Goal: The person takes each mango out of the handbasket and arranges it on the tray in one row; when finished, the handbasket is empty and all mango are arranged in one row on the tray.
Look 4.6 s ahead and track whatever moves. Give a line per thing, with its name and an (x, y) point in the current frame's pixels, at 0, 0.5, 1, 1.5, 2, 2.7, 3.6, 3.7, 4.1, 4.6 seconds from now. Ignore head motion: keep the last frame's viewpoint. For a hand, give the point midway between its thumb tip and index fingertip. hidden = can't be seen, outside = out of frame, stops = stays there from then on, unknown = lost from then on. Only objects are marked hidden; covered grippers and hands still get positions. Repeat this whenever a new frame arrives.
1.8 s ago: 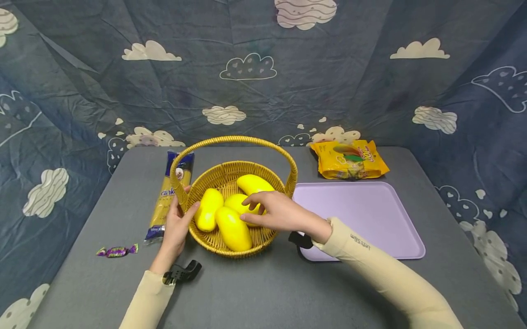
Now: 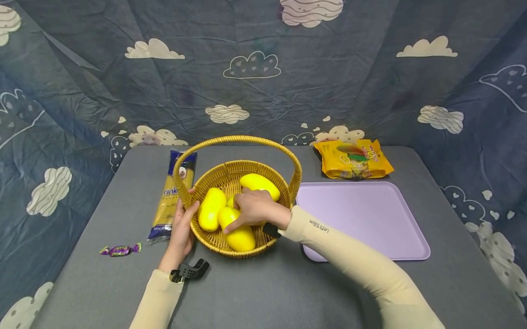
yellow mango: (236, 229) (240, 230) (240, 230) (241, 225) (241, 219) (248, 212) (278, 219) (284, 219) (309, 213) (329, 201)
right hand: (241, 221) (241, 222) (244, 222) (244, 215) (247, 208) (252, 201) (286, 207) (293, 207) (321, 200) (343, 187)

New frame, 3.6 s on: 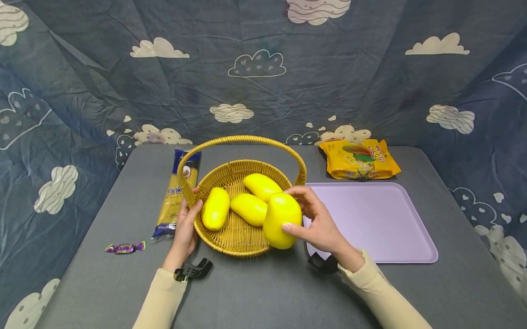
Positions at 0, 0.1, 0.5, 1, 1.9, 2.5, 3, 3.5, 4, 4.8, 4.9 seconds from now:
yellow mango: (282, 220) (288, 221) (314, 215) (334, 203) (330, 198) (322, 204) (319, 208) stops
right hand: (290, 208) (297, 208) (326, 201) (349, 188) (340, 184) (332, 189) (326, 193) (325, 195) (326, 195) (329, 194) (331, 194)

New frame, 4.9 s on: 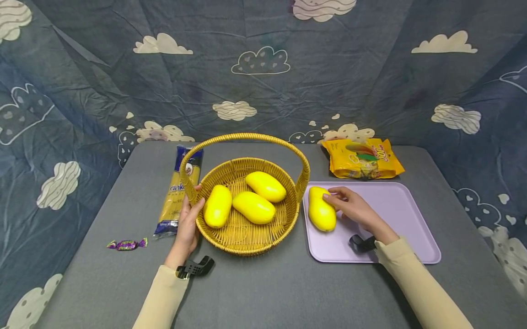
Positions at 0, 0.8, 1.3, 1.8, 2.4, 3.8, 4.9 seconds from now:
right hand: (334, 193) (341, 192) (331, 204) (304, 212) (268, 207) (255, 201) (252, 206)

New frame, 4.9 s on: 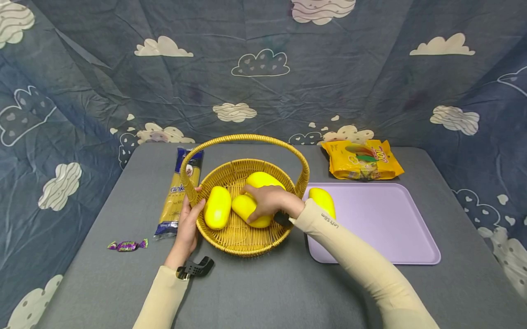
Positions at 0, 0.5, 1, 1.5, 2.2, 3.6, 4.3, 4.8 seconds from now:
yellow mango: (252, 211) (252, 212) (252, 212) (252, 210) (254, 205) (276, 210) (318, 208) (351, 203)
right hand: (252, 207) (252, 207) (253, 208) (253, 205) (257, 199) (287, 204) (332, 205) (365, 200)

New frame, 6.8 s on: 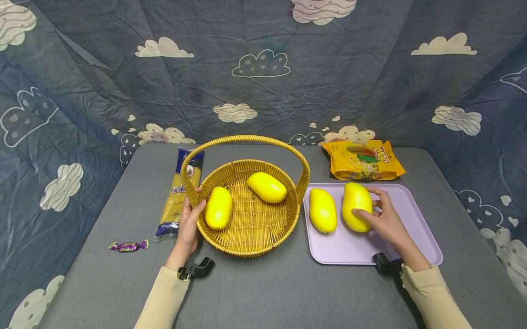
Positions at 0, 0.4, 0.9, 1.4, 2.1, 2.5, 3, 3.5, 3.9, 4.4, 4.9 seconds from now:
right hand: (368, 198) (363, 199) (361, 201) (360, 201) (361, 202) (365, 201) (370, 200) (372, 198) (359, 201) (332, 208) (302, 208)

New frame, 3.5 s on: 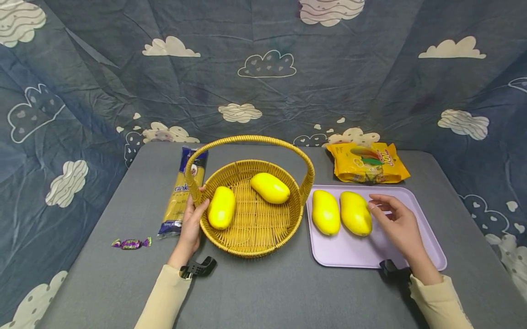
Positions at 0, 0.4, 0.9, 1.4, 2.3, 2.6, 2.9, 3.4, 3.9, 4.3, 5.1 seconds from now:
yellow mango: (270, 188) (270, 188) (270, 188) (270, 188) (270, 188) (270, 188) (270, 188) (270, 188) (269, 189) (267, 191) (263, 197)
right hand: (376, 201) (363, 204) (337, 210) (306, 209) (265, 190) (263, 183) (262, 180) (260, 184) (265, 184) (269, 183) (263, 187)

